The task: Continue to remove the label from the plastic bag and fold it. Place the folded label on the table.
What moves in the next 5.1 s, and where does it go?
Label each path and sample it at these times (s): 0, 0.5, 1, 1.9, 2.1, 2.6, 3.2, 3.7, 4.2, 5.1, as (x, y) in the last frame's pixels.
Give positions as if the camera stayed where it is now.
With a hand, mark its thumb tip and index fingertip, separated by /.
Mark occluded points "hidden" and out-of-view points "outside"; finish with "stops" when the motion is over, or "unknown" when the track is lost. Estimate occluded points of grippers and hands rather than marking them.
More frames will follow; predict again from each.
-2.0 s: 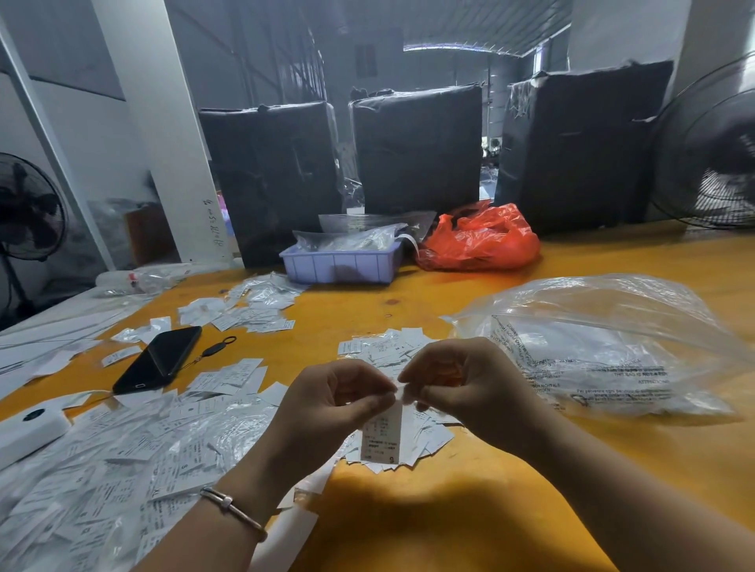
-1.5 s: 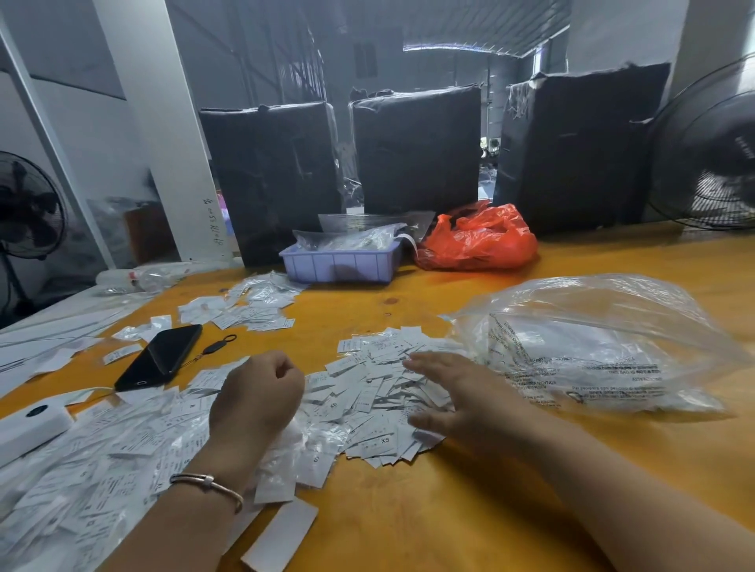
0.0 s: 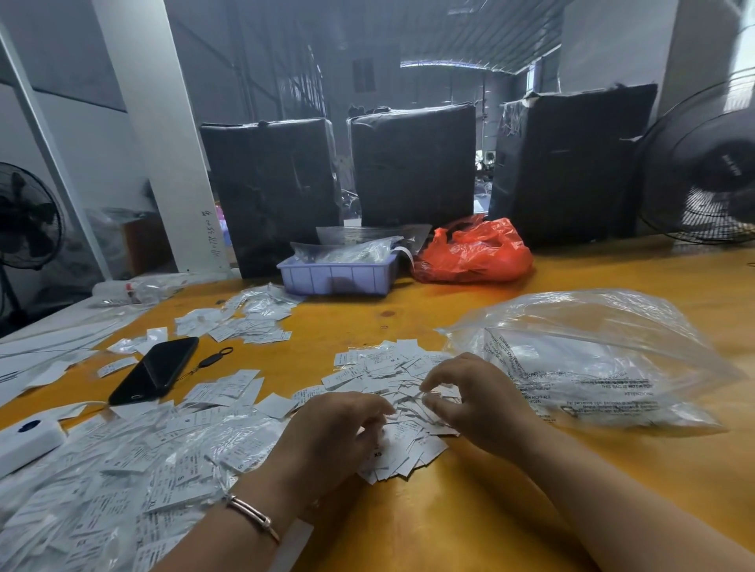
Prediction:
white printed label: hidden (372, 425) (390, 444) (362, 416) (371, 417) (381, 443) (375, 443) (371, 437) (383, 431) (390, 430)
small clear plastic sleeve: hidden hidden hidden (500, 328) (440, 359) (401, 420) (397, 432) (355, 471) (359, 464) (358, 466)
left hand: (381, 411)/(399, 398) (372, 394)/(385, 376) (378, 413)/(390, 388) (368, 376)/(369, 386) (371, 379)/(371, 393) (390, 401)/(393, 413) (389, 401)/(392, 410) (387, 400)/(393, 398) (379, 389)/(391, 401) (383, 421)/(380, 352)
right hand: (416, 393)/(414, 383) (507, 350)/(501, 350) (548, 369)/(540, 370) (478, 343)/(484, 335) (432, 377)/(436, 346) (403, 408)/(397, 405) (403, 387)/(415, 392) (370, 425)/(379, 418) (392, 406)/(404, 404) (381, 392)/(382, 421)

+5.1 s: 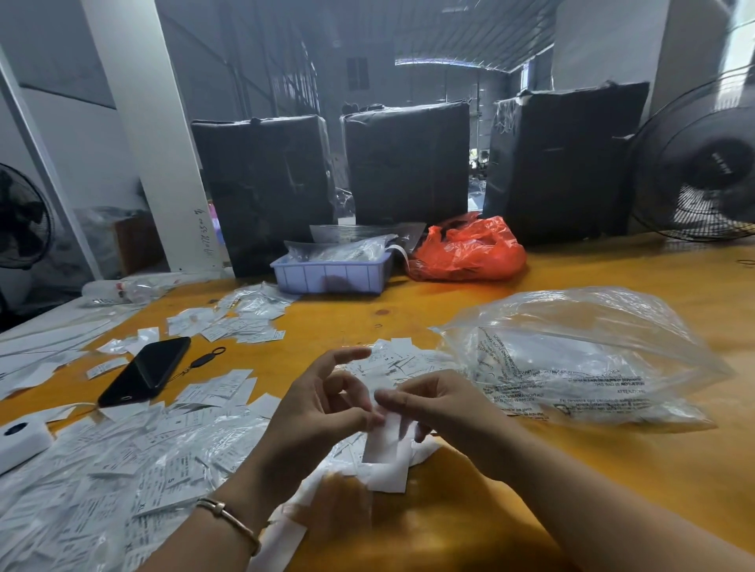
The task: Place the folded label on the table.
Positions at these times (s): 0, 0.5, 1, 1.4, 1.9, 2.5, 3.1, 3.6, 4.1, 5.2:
white printed label: (383, 429) (394, 424) (407, 376) (433, 368) (419, 343) (415, 350) (412, 365) (404, 399) (379, 422) (321, 378)
small clear plastic sleeve: (352, 466) (360, 466) (350, 458) (359, 456) (360, 452) (364, 451) (371, 449) (371, 452) (368, 452) (306, 415)
left hand: (376, 420)/(373, 351) (383, 402)/(380, 403) (376, 396)/(377, 403) (384, 406)/(374, 407) (387, 411)/(376, 412) (392, 416)/(389, 412) (391, 418)/(388, 414) (397, 425)/(394, 418) (387, 412)/(385, 417) (316, 359)/(327, 362)
right hand: (373, 391)/(375, 420) (380, 399)/(383, 408) (413, 374)/(404, 334) (436, 366)/(426, 365) (424, 362)/(429, 320) (429, 347)/(416, 318) (423, 362)/(413, 342) (417, 392)/(402, 381) (393, 393)/(384, 387) (306, 515)/(276, 497)

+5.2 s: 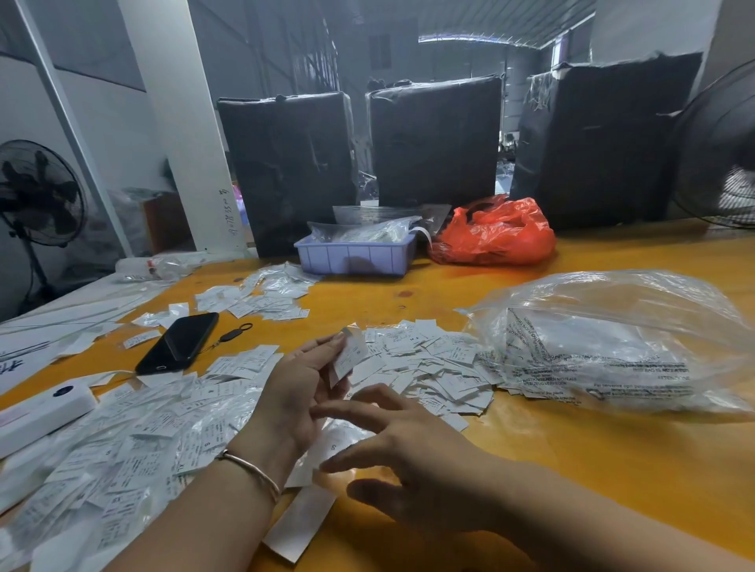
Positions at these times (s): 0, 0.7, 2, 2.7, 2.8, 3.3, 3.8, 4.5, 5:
white printed label: (419, 442) (419, 442) (416, 438) (428, 376) (430, 366) (432, 349) (438, 353) (420, 353) (421, 372)
small clear plastic sleeve: hidden (405, 360) (352, 411) (363, 412) (362, 413) (361, 418) (374, 410) (384, 401) (388, 402)
left hand: (346, 335)/(356, 339) (278, 360)/(266, 382) (386, 374)/(376, 369) (388, 372)/(390, 371) (386, 364)/(390, 369) (398, 377)/(391, 374) (402, 387)/(396, 363) (415, 398)/(400, 371) (416, 398)/(413, 360)
right hand: (338, 483)/(308, 464) (426, 371)/(419, 356) (414, 428)/(421, 412) (436, 364)/(451, 358) (436, 369)/(444, 342) (439, 355)/(448, 351) (450, 354)/(449, 346) (428, 349)/(431, 348) (429, 362)/(423, 359)

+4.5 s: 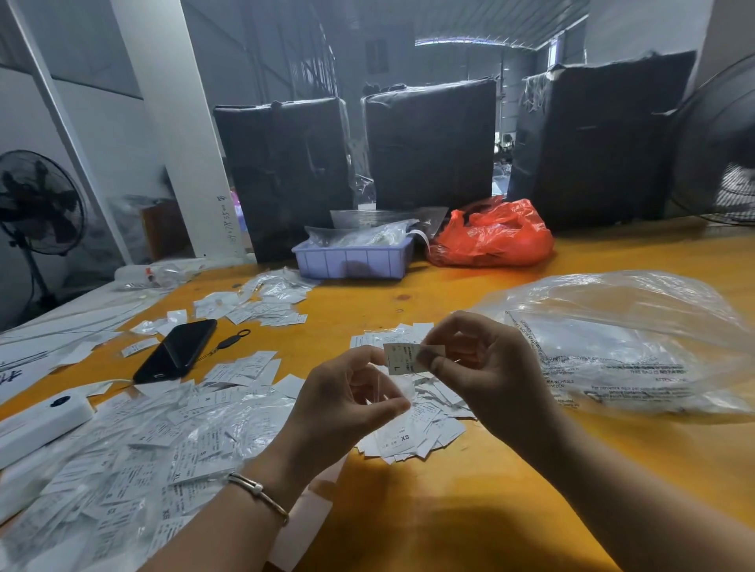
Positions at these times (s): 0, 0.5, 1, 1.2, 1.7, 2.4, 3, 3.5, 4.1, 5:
white printed label: (413, 359) (414, 378) (407, 393) (403, 386) (388, 402) hidden hidden hidden hidden hidden
small clear plastic sleeve: hidden hidden hidden hidden hidden (342, 470) (385, 376) (371, 376) (367, 381) (377, 400)
left hand: (411, 404)/(395, 377) (412, 403)/(408, 365) (413, 414)/(411, 376) (410, 403)/(404, 367) (389, 382)/(388, 353) (318, 369)/(337, 358) (354, 327)/(387, 352) (374, 369)/(371, 376) (377, 369)/(371, 377) (381, 381)/(383, 379)
right hand: (422, 354)/(425, 354) (424, 367)/(418, 364) (410, 379)/(410, 374) (419, 365)/(410, 355) (405, 384)/(389, 361) (361, 475)/(346, 452) (408, 389)/(414, 396) (395, 417)/(428, 407) (368, 446)/(416, 416) (438, 369)/(447, 323)

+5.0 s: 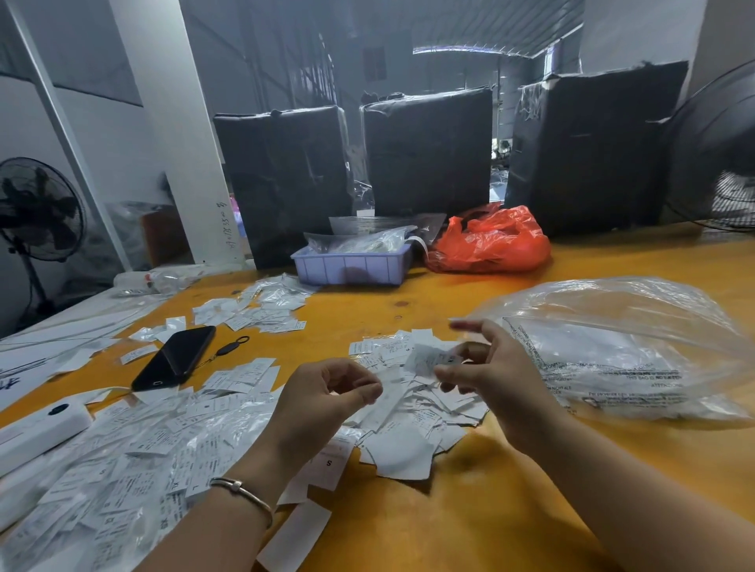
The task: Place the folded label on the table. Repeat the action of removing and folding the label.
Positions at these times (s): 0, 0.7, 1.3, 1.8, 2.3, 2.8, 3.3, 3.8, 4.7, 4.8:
white printed label: (432, 361) (428, 345) (421, 353) (412, 362) (468, 329) (419, 351) (427, 348) (416, 363) (408, 387) (406, 389)
small clear plastic sleeve: (375, 407) (390, 408) (396, 411) (392, 419) (392, 408) (394, 423) stops
left hand: (380, 388)/(382, 386) (394, 380)/(400, 390) (404, 396)/(402, 405) (399, 381)/(395, 390) (397, 386)/(393, 391) (412, 408)/(409, 403) (415, 410)/(407, 407) (415, 410)/(403, 407) (417, 416)/(407, 412) (418, 417)/(406, 416)
right hand: (436, 376)/(445, 330) (413, 365)/(407, 363) (414, 374)/(418, 389) (403, 383)/(401, 391) (455, 337)/(464, 299) (421, 353)/(419, 353) (428, 351)/(426, 312) (416, 369)/(412, 330) (422, 376)/(419, 374) (423, 379)/(417, 376)

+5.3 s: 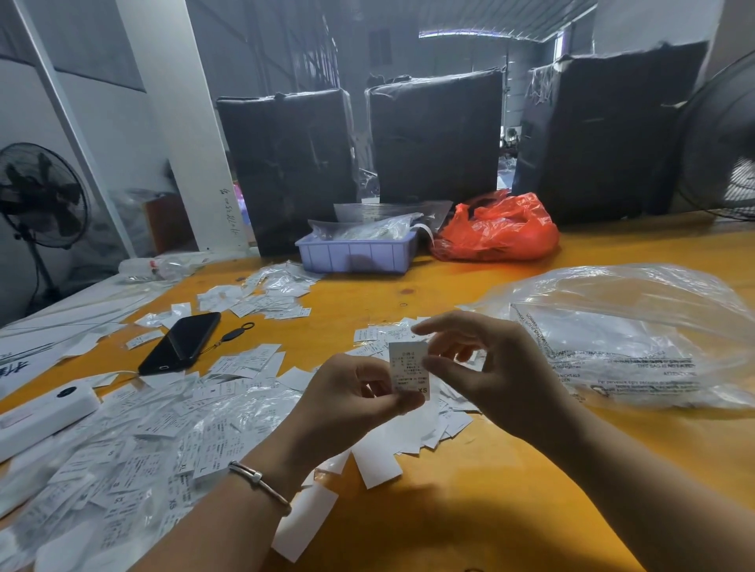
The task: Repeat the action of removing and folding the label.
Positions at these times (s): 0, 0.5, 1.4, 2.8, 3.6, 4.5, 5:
white printed label: (409, 370) (407, 371) (404, 407) hidden hidden hidden hidden
white printed label: (376, 460) (376, 460) (376, 460) (376, 460) (376, 460) (368, 458) (431, 333)
small clear plastic sleeve: hidden hidden hidden hidden (509, 325) (372, 373) (389, 370)
left hand: (427, 394)/(428, 383) (427, 396)/(427, 377) (418, 388)/(413, 392) (308, 367)/(313, 382) (369, 365)/(381, 358) (371, 359)/(370, 355) (391, 364)/(386, 347)
right hand: (423, 359)/(411, 334) (423, 360)/(410, 335) (413, 378)/(408, 368) (570, 342)/(569, 331) (502, 324)/(514, 341) (364, 464)/(358, 449) (445, 335)/(450, 328)

